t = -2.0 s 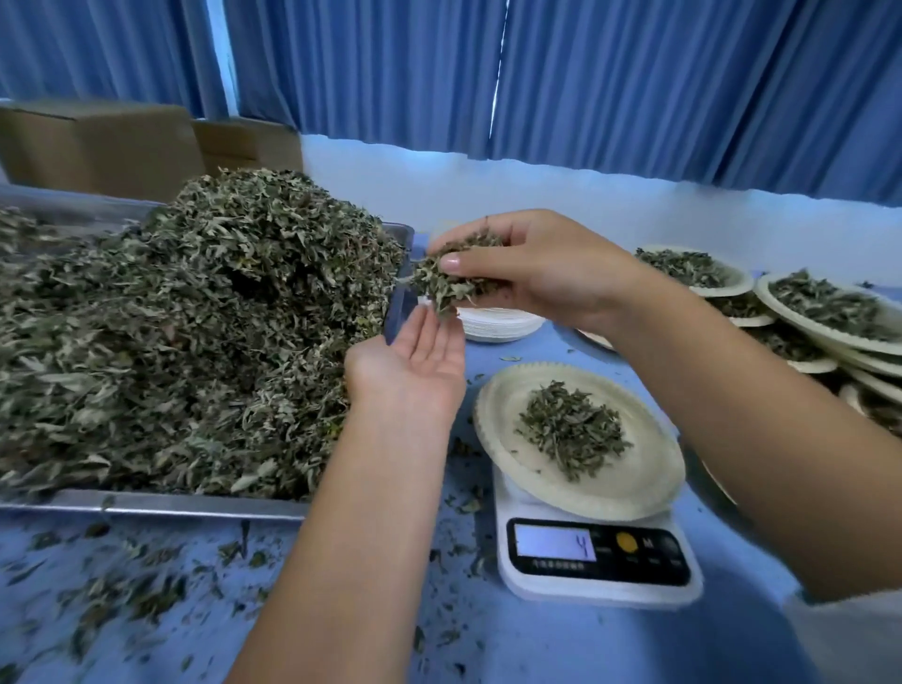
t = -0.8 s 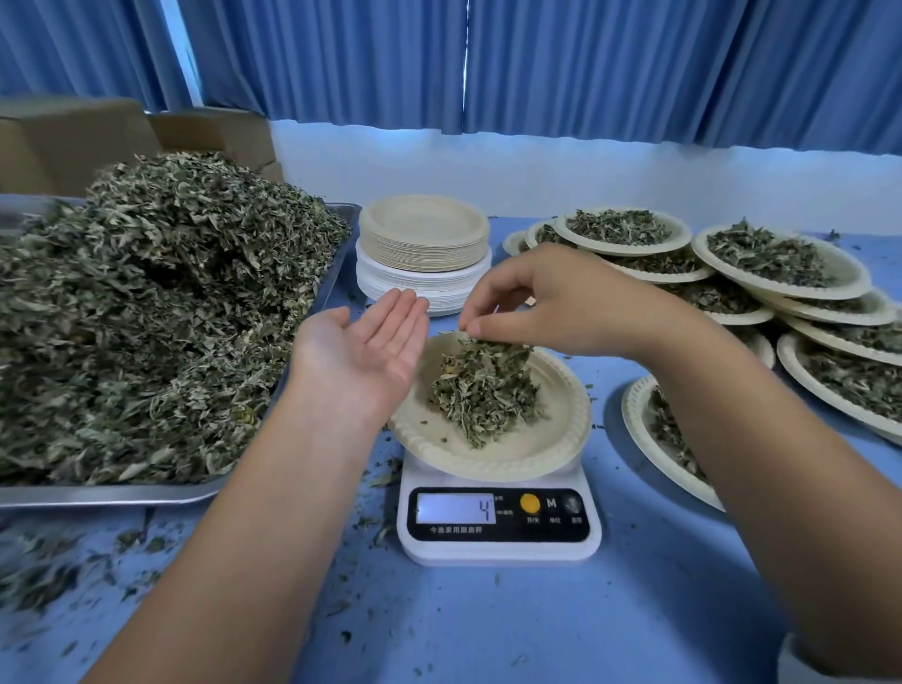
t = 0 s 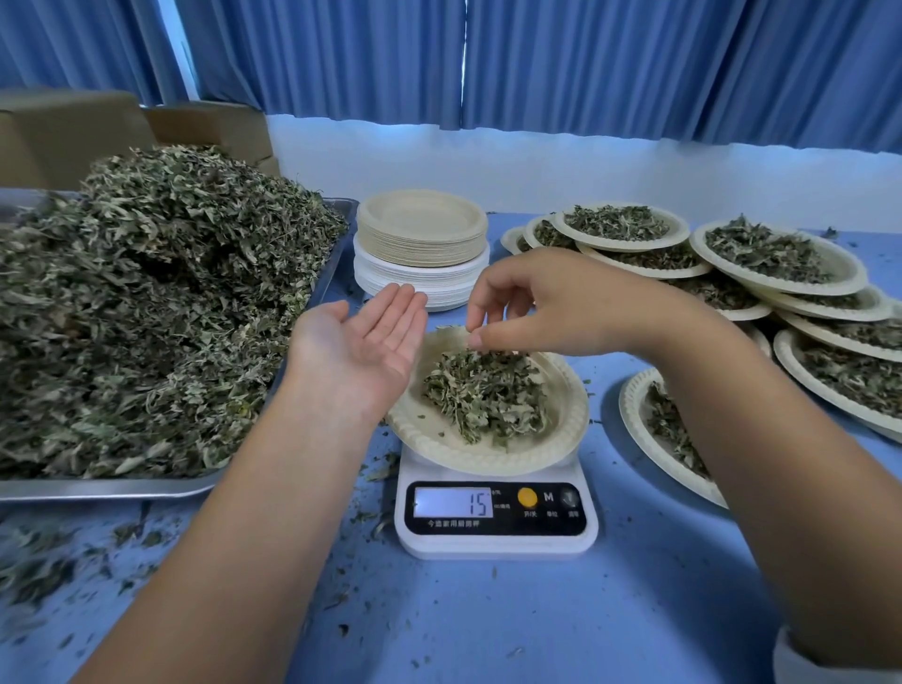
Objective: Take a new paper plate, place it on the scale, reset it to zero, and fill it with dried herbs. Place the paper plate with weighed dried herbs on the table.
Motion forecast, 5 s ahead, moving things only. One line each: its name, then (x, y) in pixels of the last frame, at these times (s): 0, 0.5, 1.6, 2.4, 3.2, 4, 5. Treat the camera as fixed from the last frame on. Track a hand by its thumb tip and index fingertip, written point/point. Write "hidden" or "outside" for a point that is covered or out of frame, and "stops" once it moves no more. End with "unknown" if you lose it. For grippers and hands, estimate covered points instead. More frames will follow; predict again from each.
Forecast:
beige paper plate: (488, 401) (488, 401) (559, 385) (715, 374) (717, 365) stops
beige paper plate: (421, 214) (421, 214) (421, 214) (421, 214) (421, 214) (415, 210) (483, 376)
left hand: (357, 296)/(414, 284) (356, 296)/(413, 285) (470, 343)/(461, 359) (623, 348)/(616, 349) (435, 253)/(435, 260) (390, 219)/(413, 218) (394, 438)/(442, 414)
right hand: (464, 340)/(469, 336) (468, 363)/(464, 337) (624, 348)/(600, 336) (776, 355)/(785, 358) (463, 247)/(449, 244) (432, 228)/(443, 236) (550, 382)/(499, 355)

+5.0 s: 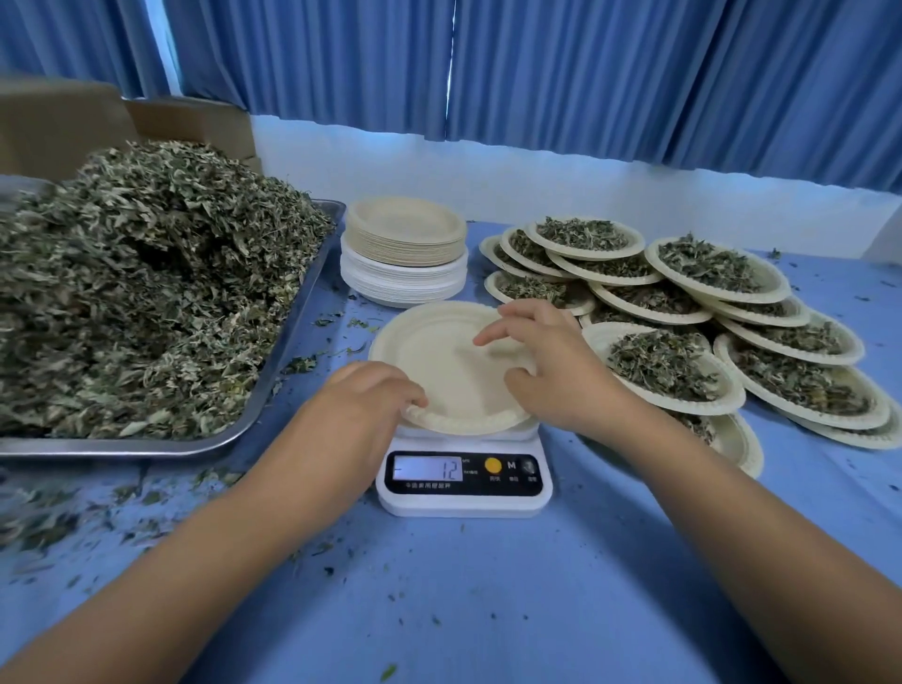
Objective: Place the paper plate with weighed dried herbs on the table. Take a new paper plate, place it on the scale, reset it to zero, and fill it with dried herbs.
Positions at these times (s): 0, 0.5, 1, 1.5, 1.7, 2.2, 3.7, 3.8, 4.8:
beige paper plate: (458, 365) (459, 379) (459, 379) (459, 379) (459, 379) (459, 379) (230, 226) (233, 224) (465, 383)
handful of dried herbs: hidden hidden (202, 368) (185, 286) (230, 226) (454, 311) (181, 269) hidden hidden
left hand: (376, 414)/(420, 393) (328, 313)/(342, 300) unknown
right hand: (516, 369)/(472, 344) (321, 283)/(301, 279) (198, 400)/(181, 357) (174, 298)/(175, 288) (215, 244)/(222, 237) (433, 319)/(422, 302) (253, 182)/(253, 195) (252, 195)/(244, 183) (468, 311)/(499, 315)

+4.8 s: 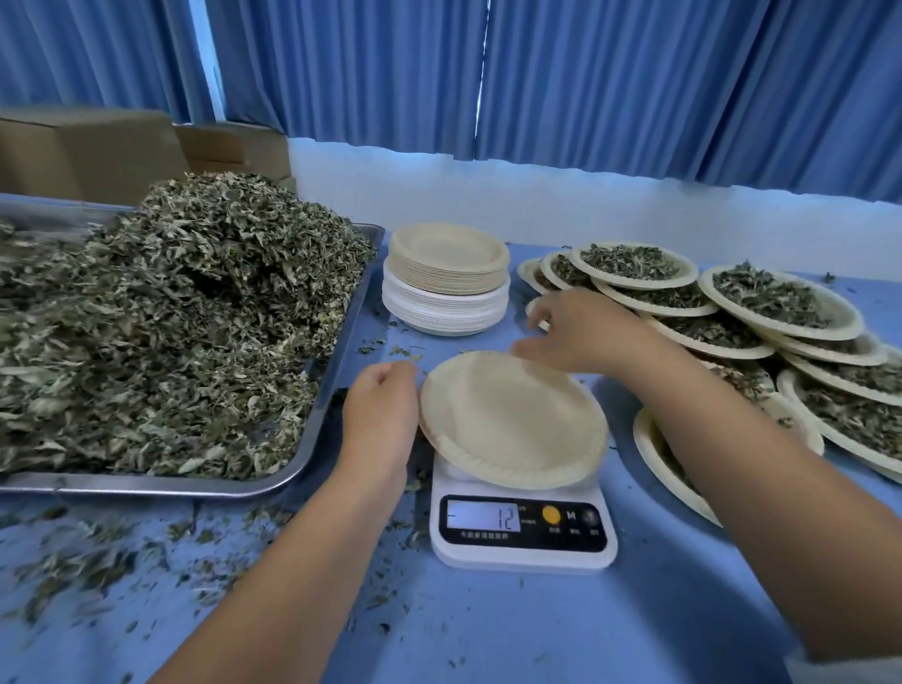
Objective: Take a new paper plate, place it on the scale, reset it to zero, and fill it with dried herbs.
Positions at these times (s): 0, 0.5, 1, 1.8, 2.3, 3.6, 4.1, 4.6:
handful of dried herbs: hidden (206, 391) (232, 354) (512, 305) (522, 321) (531, 320) (510, 394) (504, 416)
right hand: (518, 345)/(551, 349) (185, 415)/(178, 355) (231, 368)/(252, 357) (489, 318)/(499, 320) (503, 333)/(507, 335) (514, 332)/(530, 339) (484, 406)/(476, 380) (502, 414)/(489, 406)

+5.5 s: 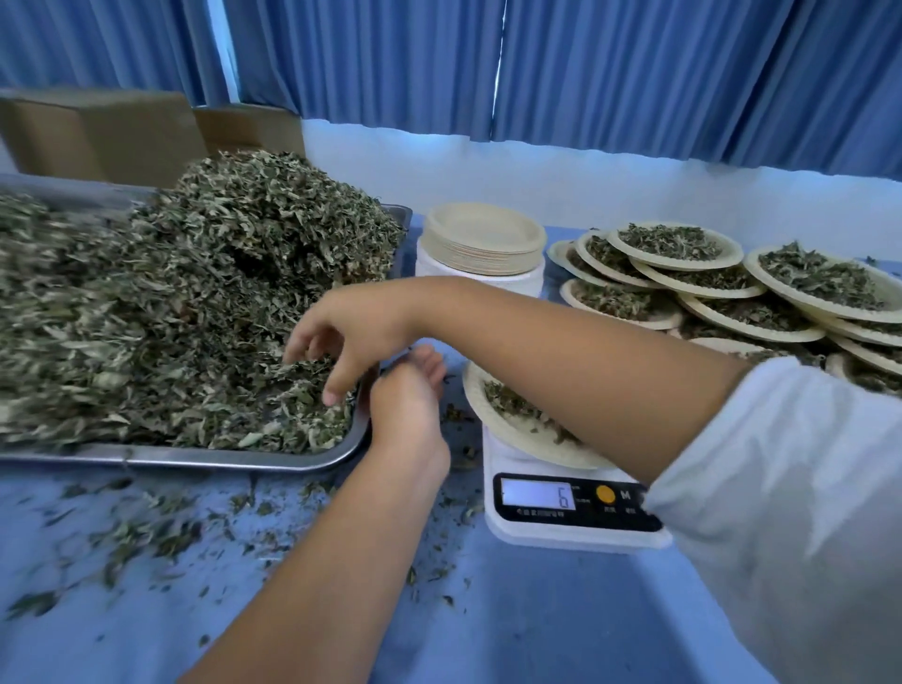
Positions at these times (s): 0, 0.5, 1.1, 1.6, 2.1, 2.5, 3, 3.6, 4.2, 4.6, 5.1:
pinch of dried herbs: hidden (324, 394) (370, 300) (550, 375) (553, 371) hidden hidden hidden hidden hidden hidden
small pinch of dried herbs: hidden hidden hidden hidden hidden hidden hidden (562, 345) (558, 343) (536, 291) (285, 339)
left hand: (410, 383)/(427, 362) (420, 368)/(428, 363) (426, 363)/(444, 349) (423, 367)/(442, 350) (424, 365)/(443, 350) (425, 363)/(446, 349) (424, 362)/(445, 349) (426, 363)/(447, 350) (427, 365)/(447, 351) (428, 363)/(448, 348) (424, 365)/(440, 348)
right hand: (324, 398)/(288, 359) (325, 406)/(315, 383) (370, 300)/(366, 290) (539, 371)/(544, 363) (542, 355)/(534, 349) (531, 338)/(525, 334) (528, 341)/(528, 334) (562, 350)/(552, 340) (556, 345)/(550, 330) (528, 289)/(528, 272) (286, 324)/(285, 311)

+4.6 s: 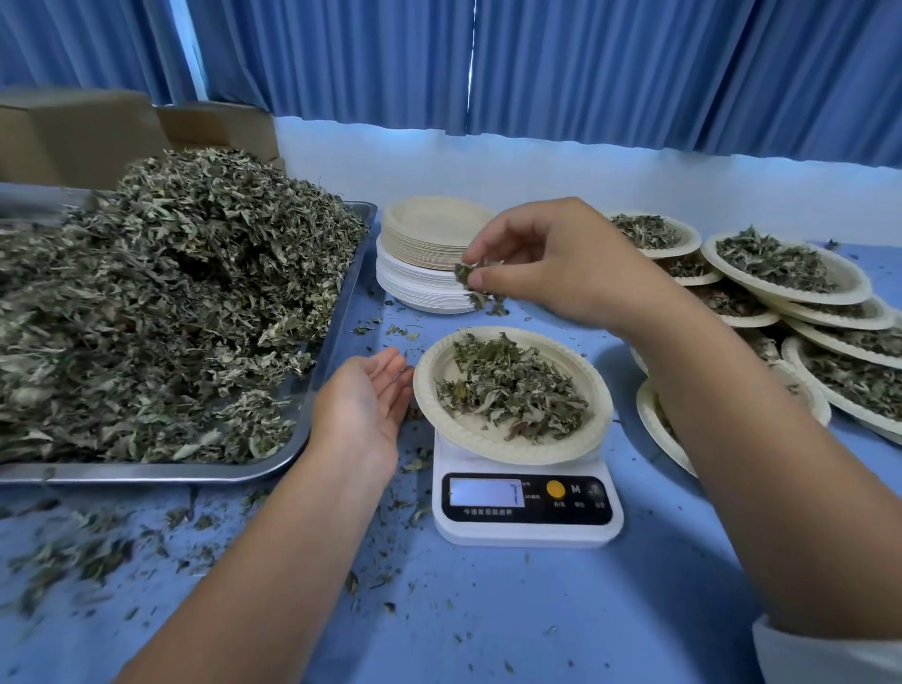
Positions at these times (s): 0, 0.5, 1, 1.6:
beige paper plate: (512, 395) (512, 395) (517, 396) (674, 347)
handful of dried herbs: (512, 388) (512, 388) (512, 388) (683, 339)
small pinch of dried herbs: (479, 285) (225, 344) hidden hidden
left hand: (380, 362)/(401, 347) (375, 365)/(394, 347) (430, 353)/(434, 360) (588, 315)/(599, 318)
right hand: (471, 283)/(469, 266) (225, 328)/(225, 314) (510, 313)/(504, 319) (735, 290)/(699, 292)

